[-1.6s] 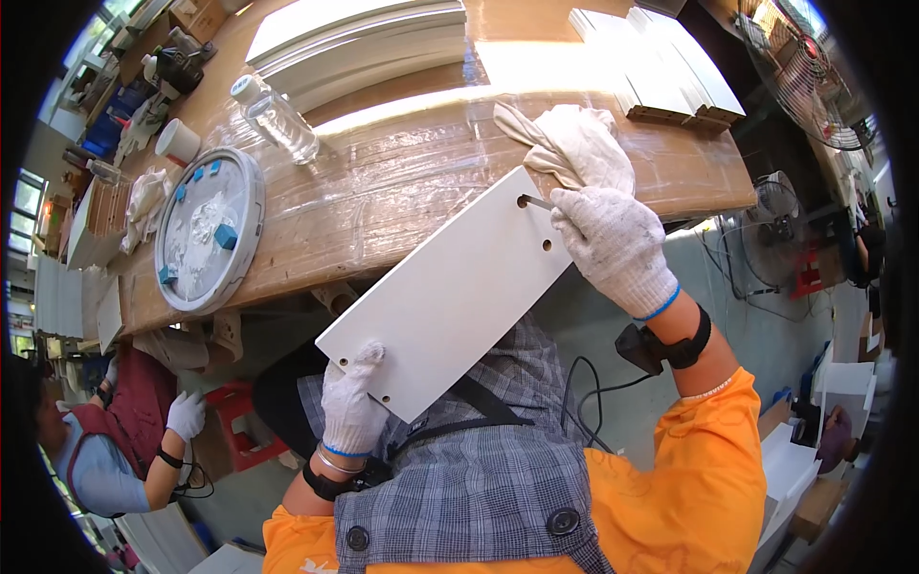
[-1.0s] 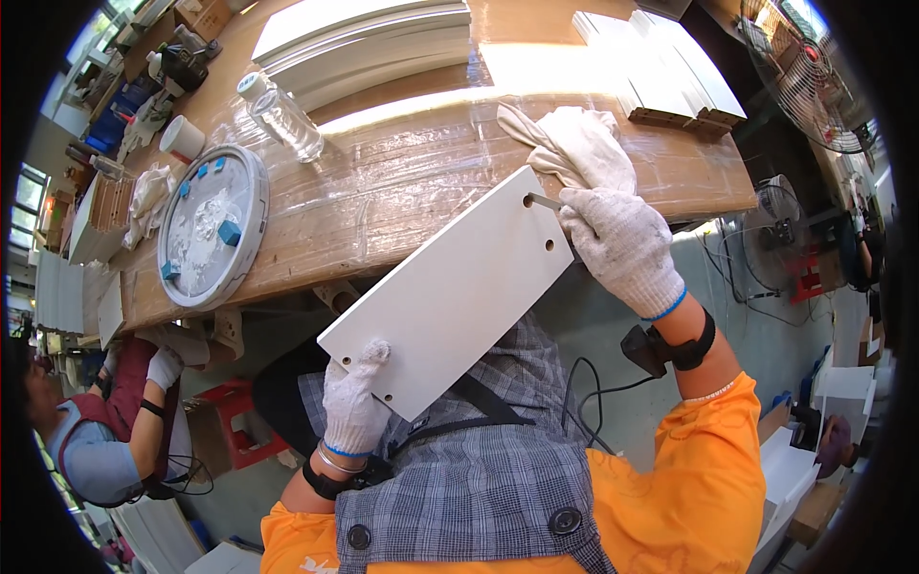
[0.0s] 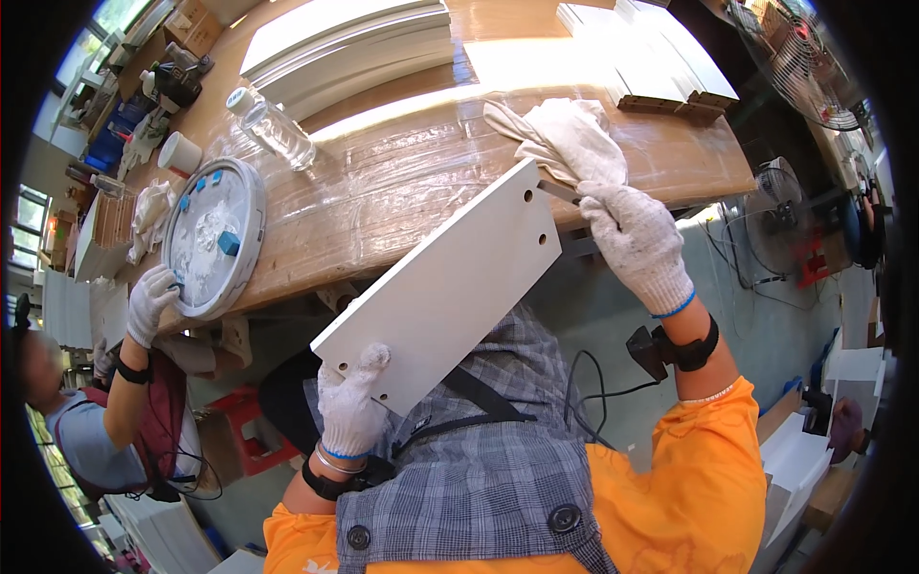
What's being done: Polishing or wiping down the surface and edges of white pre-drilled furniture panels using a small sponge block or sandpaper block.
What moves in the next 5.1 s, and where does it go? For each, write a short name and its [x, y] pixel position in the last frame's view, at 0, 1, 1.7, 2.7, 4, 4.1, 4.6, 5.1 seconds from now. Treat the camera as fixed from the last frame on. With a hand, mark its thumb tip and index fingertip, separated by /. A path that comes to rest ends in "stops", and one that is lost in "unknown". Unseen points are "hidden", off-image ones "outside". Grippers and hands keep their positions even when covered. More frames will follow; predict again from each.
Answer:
white pre-drilled furniture panel: [438, 287] [430, 271] [426, 292] [428, 293] [613, 348] [611, 349] [458, 272] [390, 293]
thin flat metal scraper: [560, 192] [668, 236] [547, 233] [541, 237] [776, 302] [775, 304] [739, 246] [675, 221]
left hand: [379, 351]/[370, 319] [328, 340]/[329, 313] [341, 353]/[349, 334] [344, 355]/[349, 336] [588, 386]/[626, 378] [584, 386]/[622, 379] [374, 328]/[370, 302] [332, 360]/[331, 346]
right hand: [600, 207]/[596, 190] [683, 259]/[680, 240] [568, 254]/[568, 238] [561, 263]/[557, 236] [776, 331]/[780, 314] [775, 332]/[779, 314] [742, 280]/[747, 257] [700, 239]/[692, 224]

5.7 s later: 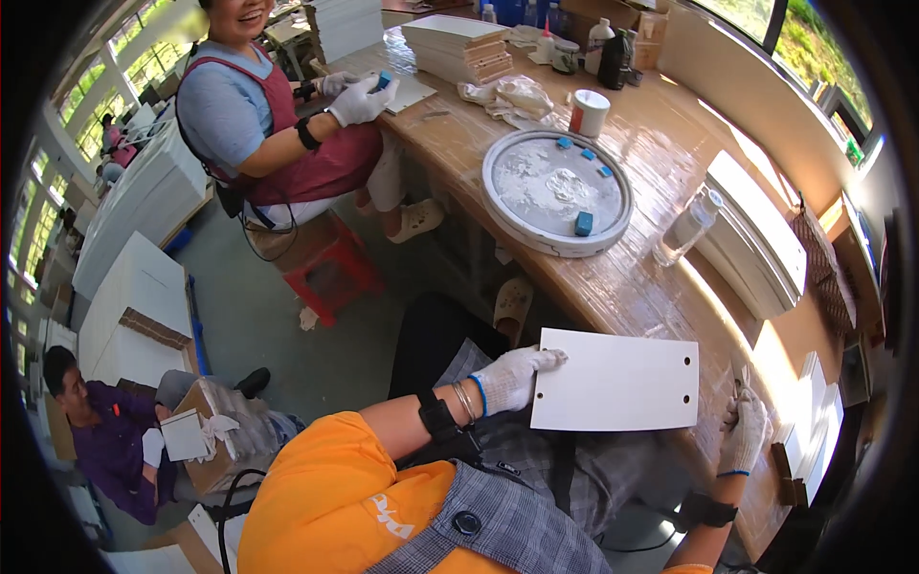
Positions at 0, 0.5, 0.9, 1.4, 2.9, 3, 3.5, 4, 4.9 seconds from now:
thin flat metal scraper: [745, 380] [725, 331] stops
large blue sponge block: [583, 224] [583, 224] [583, 224] [583, 224] [547, 251] [545, 258] [538, 307] [545, 311] [547, 310]
left hand: [559, 356]/[567, 356] [569, 327]/[580, 336] [557, 343]/[566, 349] [531, 295]/[532, 289] [539, 265]/[543, 230] [533, 269]/[540, 239] [537, 311]/[539, 286] [540, 316]/[553, 293] [541, 315]/[557, 294]
right hand: [745, 396]/[740, 394] [659, 357]/[670, 326] [683, 348]/[693, 325] [686, 344]/[695, 325] [687, 355]/[694, 336] [688, 354]/[694, 335] stops

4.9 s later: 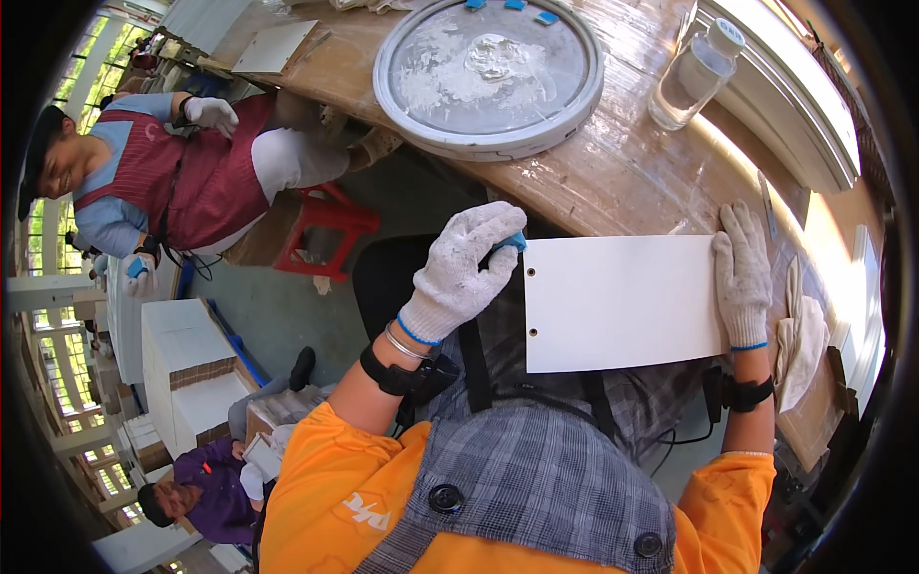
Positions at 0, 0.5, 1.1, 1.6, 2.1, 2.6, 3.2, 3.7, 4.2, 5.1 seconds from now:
white pre-drilled furniture panel: [627, 303] [630, 297] [632, 291] [631, 277] [630, 271] [633, 271] [653, 251] [655, 228] [641, 215] [642, 275]
large blue sponge block: [511, 244] [509, 231] [489, 327] [488, 361] hidden hidden hidden hidden [307, 374] [465, 159]
left hand: [508, 249]/[519, 218] [505, 239]/[518, 209] [485, 341]/[479, 304] [475, 369]/[487, 331] [518, 383]/[547, 366] [510, 377]/[534, 354] [538, 377]/[548, 353] [522, 354]/[529, 329] [321, 363]/[258, 354] [506, 200]/[481, 145]

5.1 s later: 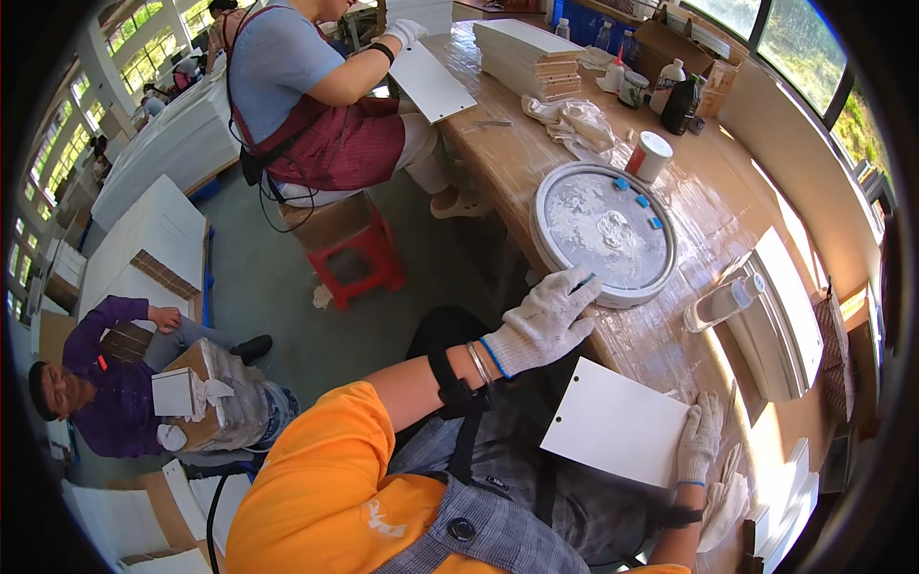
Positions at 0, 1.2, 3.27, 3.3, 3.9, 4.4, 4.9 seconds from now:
white pre-drilled furniture panel: [620, 426] [620, 425] [595, 444] [593, 445] [584, 436] [639, 457] [639, 454]
large blue sponge block: [582, 284] [605, 265] stops
left hand: [588, 324]/[599, 283] [559, 371]/[561, 384] [534, 369]/[552, 319] [533, 368]/[550, 318] [532, 372]/[541, 323] [553, 376]/[567, 362] [559, 412]/[571, 375]
right hand: [696, 412]/[704, 398] [696, 410]/[705, 396] [674, 493]/[662, 478] [674, 494]/[662, 479] [666, 498]/[653, 479] [676, 538]/[677, 518] [680, 536]/[677, 517]

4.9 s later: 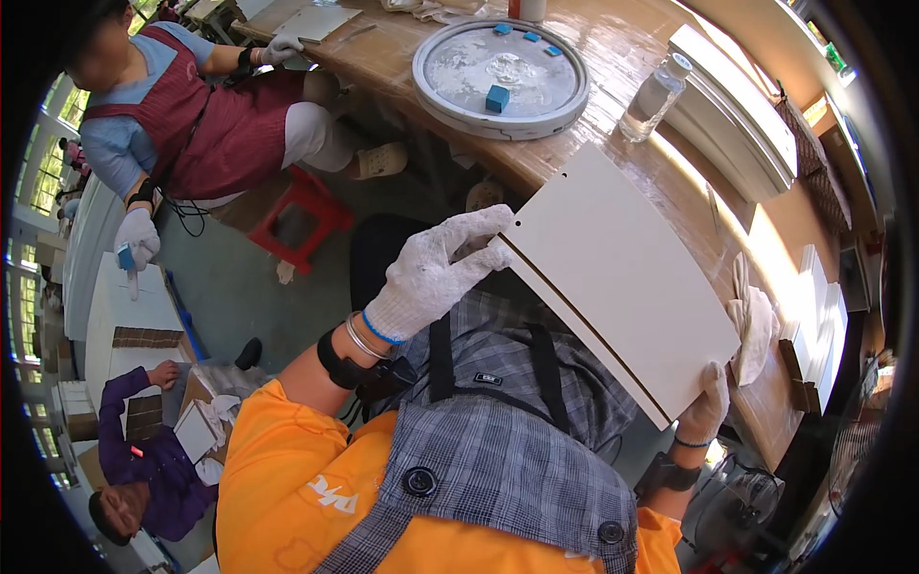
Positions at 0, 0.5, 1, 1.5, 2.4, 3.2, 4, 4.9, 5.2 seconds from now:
white pre-drilled furniture panel: [623, 280] [621, 280] [622, 285] [634, 287] [435, 179] [428, 234] [442, 243] [453, 239] [453, 232]
large blue sponge block: [497, 99] [497, 99] [497, 99] [497, 99] [497, 99] [497, 99] [503, 100] [534, 63] [533, 46]
left hand: [500, 255]/[500, 213] [498, 251]/[493, 210] [502, 262]/[501, 232] [483, 246]/[493, 228] [393, 221]/[405, 189] [403, 299]/[417, 284] [411, 303]/[417, 295] [417, 302]/[422, 292] [413, 293]/[422, 287]
right hand: [714, 369]/[703, 347] [712, 368]/[704, 346] [712, 373]/[703, 348] [715, 371]/[708, 350] [542, 288]/[523, 272] [466, 259]/[456, 243] [491, 109]/[533, 104] [551, 79]/[549, 59] [548, 59]/[544, 33]

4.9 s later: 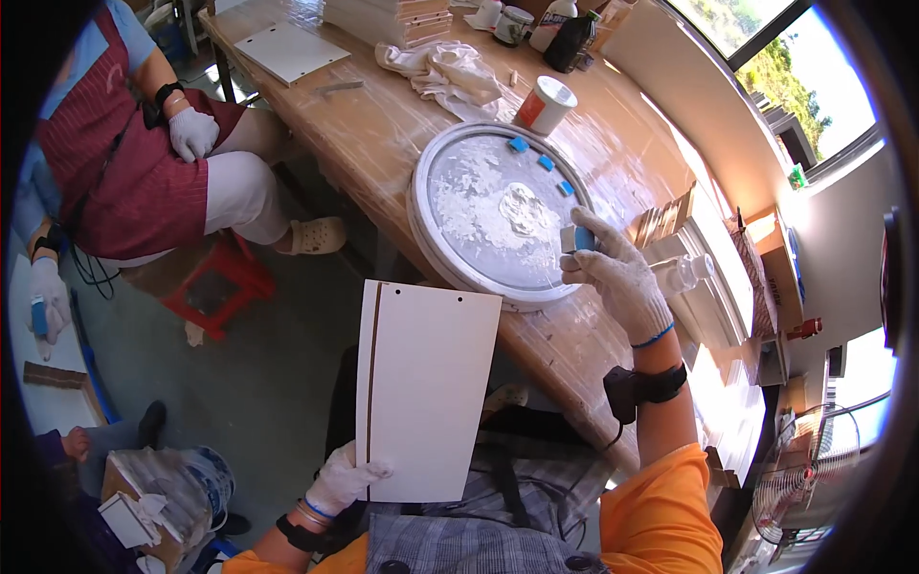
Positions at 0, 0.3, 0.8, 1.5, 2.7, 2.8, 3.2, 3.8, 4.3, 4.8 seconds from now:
white pre-drilled furniture panel: [424, 392] [427, 390] [428, 388] [429, 389] [444, 385] [455, 383] [478, 389] stops
large blue sponge block: [577, 240] [569, 201] [530, 195] [532, 195] [558, 204] [563, 212] [545, 245] [491, 262] stops
left hand: [390, 463]/[390, 447] [390, 460]/[394, 446] [389, 463]/[394, 450] [390, 466]/[393, 454] [397, 457]/[403, 449] [406, 454]/[412, 444] [425, 453]/[425, 438] [430, 452]/[430, 439] unknown
right hand: [584, 256]/[577, 218] [573, 213]/[576, 176] [544, 209]/[534, 182] [546, 210]/[531, 181] [578, 204]/[564, 198] [591, 214]/[565, 208] [566, 239]/[551, 218] [509, 271]/[490, 236] stops

